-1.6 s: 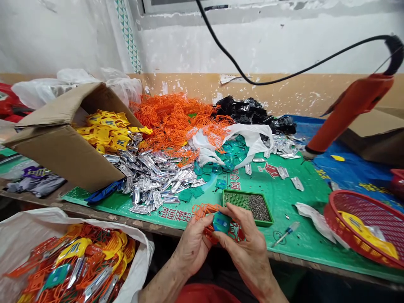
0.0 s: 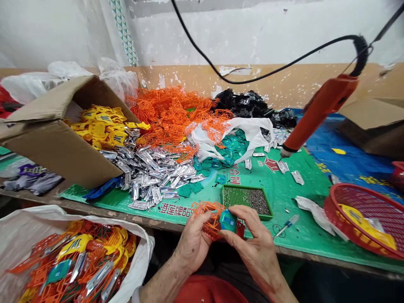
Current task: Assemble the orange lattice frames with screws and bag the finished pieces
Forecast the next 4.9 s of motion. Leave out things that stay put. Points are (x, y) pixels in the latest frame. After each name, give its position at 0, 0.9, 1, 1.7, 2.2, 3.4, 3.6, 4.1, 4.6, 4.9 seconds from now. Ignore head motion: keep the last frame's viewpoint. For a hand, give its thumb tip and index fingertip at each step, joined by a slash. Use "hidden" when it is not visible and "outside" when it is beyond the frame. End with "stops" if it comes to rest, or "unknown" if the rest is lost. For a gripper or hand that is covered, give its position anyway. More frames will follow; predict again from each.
orange lattice frame: (215, 221) (210, 219) (210, 220) (209, 226) (217, 231) (217, 229) (218, 228) (217, 228) stops
teal plastic cover piece: (228, 221) (220, 223) (220, 224) (215, 231) (219, 230) (219, 225) (219, 224) stops
orange electric screwdriver: (317, 114) (317, 114) (317, 114) (317, 114) (317, 114) (266, 149) stops
left hand: (214, 211)/(218, 208) (218, 217)/(219, 212) (221, 224)/(218, 212) (223, 231)/(222, 221) (224, 234)/(222, 223) (223, 225)/(221, 212) (224, 224)/(222, 212) (225, 223)/(221, 211) (223, 221)/(219, 211) (223, 220)/(219, 212)
right hand: (223, 227)/(227, 212) (217, 229)/(218, 215) (218, 231)/(217, 217) (216, 246)/(215, 225) unknown

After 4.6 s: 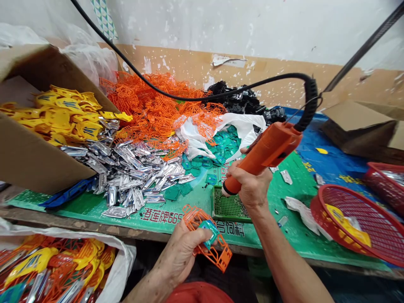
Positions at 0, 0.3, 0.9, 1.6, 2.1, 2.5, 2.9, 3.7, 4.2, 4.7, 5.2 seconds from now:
orange lattice frame: (207, 237) (206, 236) (205, 233) (203, 234) (205, 234) (204, 235) (203, 231) (202, 231) (201, 230) stops
teal plastic cover piece: (209, 233) (209, 232) (210, 231) (208, 232) (208, 234) (208, 234) (206, 229) (204, 227) (203, 225) stops
orange electric screwdriver: (262, 157) (266, 157) (297, 199) (285, 206) (289, 212) (303, 212) (278, 155) (267, 159) (266, 160) (317, 172) (304, 186)
left hand: (214, 232)/(209, 219) (214, 230)/(209, 220) (216, 234)/(212, 225) (216, 236)/(215, 224) (216, 238)/(209, 231) (218, 239)/(213, 229) (208, 225)/(206, 216) (207, 222)/(203, 215) (205, 218)/(200, 212) stops
right hand: (230, 165)/(240, 151) (235, 164)/(242, 153) (262, 201)/(274, 163) (253, 216)/(262, 172) (231, 219)/(252, 178) (234, 222)/(253, 171) (241, 166)/(245, 169) (235, 168)/(239, 171) (233, 168)/(237, 170) (266, 181)/(275, 169) (255, 198)/(271, 167)

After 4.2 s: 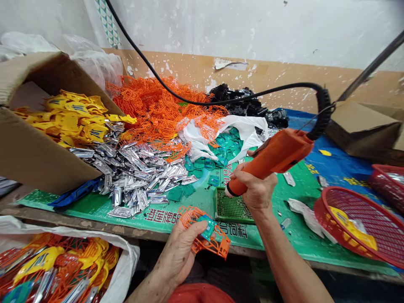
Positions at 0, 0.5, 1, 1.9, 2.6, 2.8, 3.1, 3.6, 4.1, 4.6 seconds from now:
orange electric screwdriver: (268, 162) (317, 171) (309, 185) (308, 186) (298, 167) (287, 167) (284, 170) (282, 171) (278, 171) (283, 169)
right hand: (235, 170)/(240, 171) (269, 182)/(278, 170) (258, 198)/(273, 168) (247, 208)/(264, 170) (253, 178)/(262, 175) (246, 179)/(252, 178) (244, 181)/(248, 183) (242, 183)/(246, 184) (241, 181)/(244, 184) (243, 180)/(249, 181)

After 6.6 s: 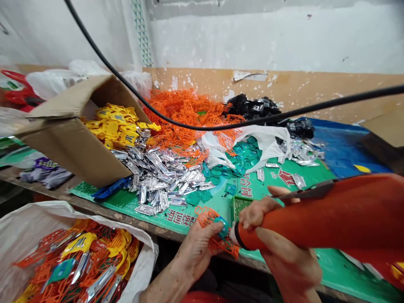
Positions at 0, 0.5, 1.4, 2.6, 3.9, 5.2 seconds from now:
orange lattice frame: (217, 232) (217, 232) (211, 226) (220, 220) (232, 235) hidden
teal plastic cover piece: (221, 227) (219, 226) (215, 219) hidden hidden hidden
orange electric screwdriver: (322, 217) (340, 164) (381, 132) stops
small silver plate: (260, 174) (260, 174) (259, 171) (225, 248) (242, 263) hidden
left hand: (224, 222)/(220, 214) (219, 222)/(222, 211) (211, 214)/(212, 205) (220, 255)/(243, 239) (227, 260)/(249, 265) unknown
right hand: (252, 221)/(272, 188) (295, 165)/(310, 153) (254, 173)/(257, 169) (234, 247)/(229, 242) (246, 261)/(247, 260) unknown

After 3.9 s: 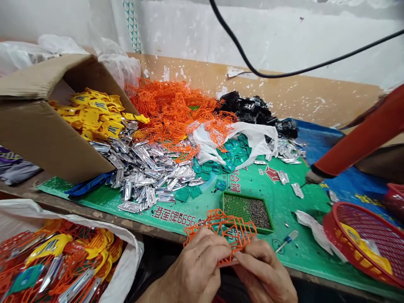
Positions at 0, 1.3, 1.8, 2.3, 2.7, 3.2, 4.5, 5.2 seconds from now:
orange lattice frame: (221, 233) hidden hidden hidden outside (274, 275) (254, 266) (256, 272)
teal plastic cover piece: hidden hidden hidden hidden hidden (265, 272) (247, 265) (246, 273)
small silver plate: (231, 262) hidden hidden hidden outside (259, 302) (242, 291) outside

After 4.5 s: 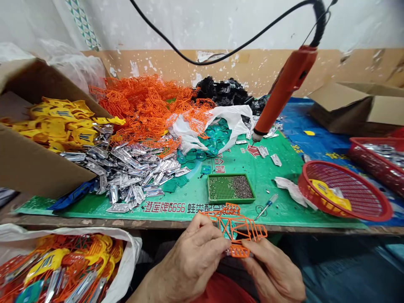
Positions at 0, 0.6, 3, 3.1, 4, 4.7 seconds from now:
orange lattice frame: (234, 228) (237, 233) (193, 219) (197, 217) (190, 217) (194, 216)
orange electric screwdriver: (283, 93) (283, 93) hidden (216, 135) (233, 130) (232, 132)
small silver plate: (229, 252) (231, 261) (195, 216) (198, 215) (193, 203) (197, 202)
left hand: (219, 248)/(237, 250) (219, 253)/(235, 259) (199, 221)/(200, 226) (200, 222)/(201, 229) (198, 204)/(203, 207) (205, 202)/(210, 205)

